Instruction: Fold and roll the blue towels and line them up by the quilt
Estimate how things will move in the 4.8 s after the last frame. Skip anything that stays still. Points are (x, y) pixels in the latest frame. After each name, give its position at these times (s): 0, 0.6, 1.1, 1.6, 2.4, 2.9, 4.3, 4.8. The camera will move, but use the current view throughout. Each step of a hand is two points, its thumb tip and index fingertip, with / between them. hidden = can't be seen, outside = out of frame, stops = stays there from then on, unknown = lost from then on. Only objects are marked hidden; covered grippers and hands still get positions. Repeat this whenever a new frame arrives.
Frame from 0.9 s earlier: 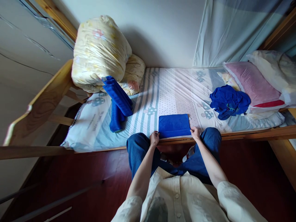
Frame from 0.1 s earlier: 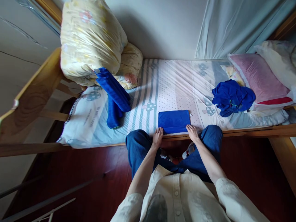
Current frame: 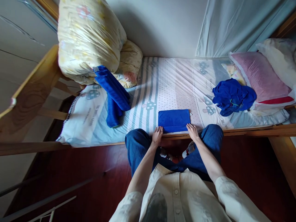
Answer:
left hand: (160, 133)/(163, 127) (159, 134)/(162, 129) (159, 127)/(159, 125) (158, 127)/(158, 127) (158, 128)/(157, 128) (158, 128)/(156, 128) (159, 135)/(164, 128) (160, 129)/(160, 126)
right hand: (190, 129)/(185, 125) (191, 130)/(186, 126) (189, 124)/(189, 122) (189, 122)/(190, 126) (189, 124)/(189, 126) (189, 124)/(189, 125) (190, 129)/(184, 125) (189, 126)/(187, 123)

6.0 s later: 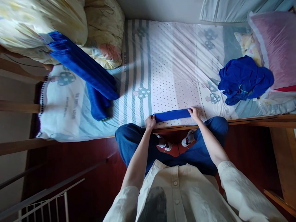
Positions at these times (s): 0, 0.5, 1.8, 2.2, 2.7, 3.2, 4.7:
blue towel: (172, 115) (173, 115) (161, 113) (141, 104) (89, 83) (91, 83) (89, 84)
left hand: (153, 115)/(154, 116) (151, 116)/(150, 116) (155, 112)/(155, 109) (139, 107)/(137, 98) (119, 98)/(113, 97) (115, 98)/(106, 94) (112, 101)/(91, 96)
right hand: (188, 109)/(188, 108) (191, 107)/(190, 106) (160, 117)/(156, 109) (132, 101)/(138, 99) (57, 83)/(75, 80) (66, 82)/(78, 75) (132, 88)/(132, 80)

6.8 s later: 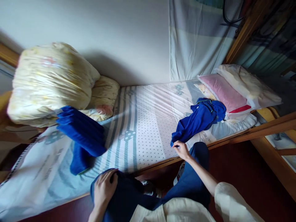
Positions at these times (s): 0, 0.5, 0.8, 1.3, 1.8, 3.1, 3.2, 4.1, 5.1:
blue towel: (194, 122) (174, 158) (171, 162) (125, 213) (126, 203) (145, 189) (144, 178) (151, 137) (153, 145)
left hand: (118, 173)/(120, 169) (148, 196)/(159, 190) (142, 206)/(151, 203) outside outside/(30, 218) (50, 193)/(54, 195) (60, 172)/(62, 174) (109, 163)/(113, 160) (141, 152)/(138, 145)
right hand: (174, 147)/(172, 149) (158, 195)/(156, 198) (171, 178)/(164, 176) (190, 167)/(185, 166) (210, 153)/(206, 154) (212, 144)/(212, 142) (207, 134)/(206, 132) (191, 135)/(188, 135) (167, 144)/(163, 140)

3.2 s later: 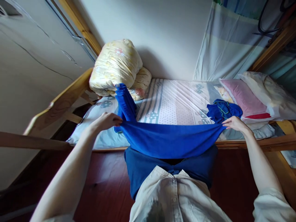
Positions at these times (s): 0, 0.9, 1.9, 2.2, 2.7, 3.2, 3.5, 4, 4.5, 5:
blue towel: (170, 139) (172, 121) (171, 129) stops
left hand: (121, 121)/(120, 124) (138, 132)/(140, 131) (160, 132)/(158, 126) (158, 134)/(157, 128) (158, 134)/(157, 127) (159, 133)/(158, 127) (159, 132)/(158, 127) (157, 132)/(157, 128) (157, 128)/(159, 124) (148, 121)/(147, 116)
right hand: (221, 125)/(220, 124) (204, 129)/(201, 128) (182, 131)/(179, 127) (160, 132)/(159, 126) (184, 129)/(183, 124) (201, 127)/(203, 123) (173, 129)/(174, 124) (169, 131)/(171, 126) stops

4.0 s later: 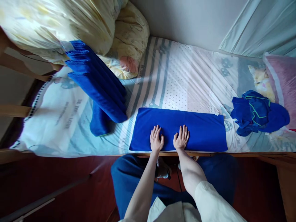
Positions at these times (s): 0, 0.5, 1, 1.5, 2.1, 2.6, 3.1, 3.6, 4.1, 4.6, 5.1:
blue towel: (178, 129) (178, 129) (178, 129) (178, 129) (178, 129) (178, 129) (178, 129) (178, 129) (182, 131) (190, 136) (218, 162)
left hand: (160, 134)/(161, 127) (161, 129)/(164, 122) (148, 116)/(145, 108) (148, 116)/(144, 107) (148, 116)/(144, 108) (147, 138)/(144, 129) (182, 151)/(185, 150) (182, 122)/(185, 117) (184, 114)/(186, 109) (187, 112)/(188, 111) (198, 121)/(192, 117)
right hand: (177, 133)/(180, 125) (177, 133)/(180, 125) (177, 133)/(180, 125) (177, 127)/(175, 120) (214, 120)/(218, 114) (219, 135)/(219, 129) (187, 153)/(184, 152) (180, 148)/(178, 150) (182, 149)/(180, 151) (193, 157)/(192, 158) (248, 173)/(244, 160)

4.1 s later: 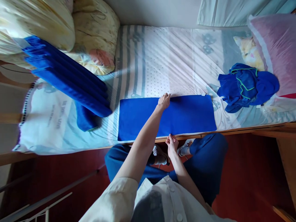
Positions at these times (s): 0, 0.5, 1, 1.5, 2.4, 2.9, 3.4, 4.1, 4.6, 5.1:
blue towel: (168, 117) (172, 119) (184, 133) (183, 152) (169, 215) (170, 131) (171, 112) (172, 117) stops
left hand: (168, 100)/(171, 96) (166, 95)/(168, 95) (144, 87)/(145, 88) unknown
right hand: (169, 133)/(169, 136) (178, 138)/(179, 140) (217, 138)/(219, 129) (279, 133)/(269, 113) (271, 202)/(265, 164) (223, 100)/(233, 95) (196, 122)/(197, 124) (190, 132)/(192, 131) (190, 127)/(192, 126) (187, 109)/(190, 108)

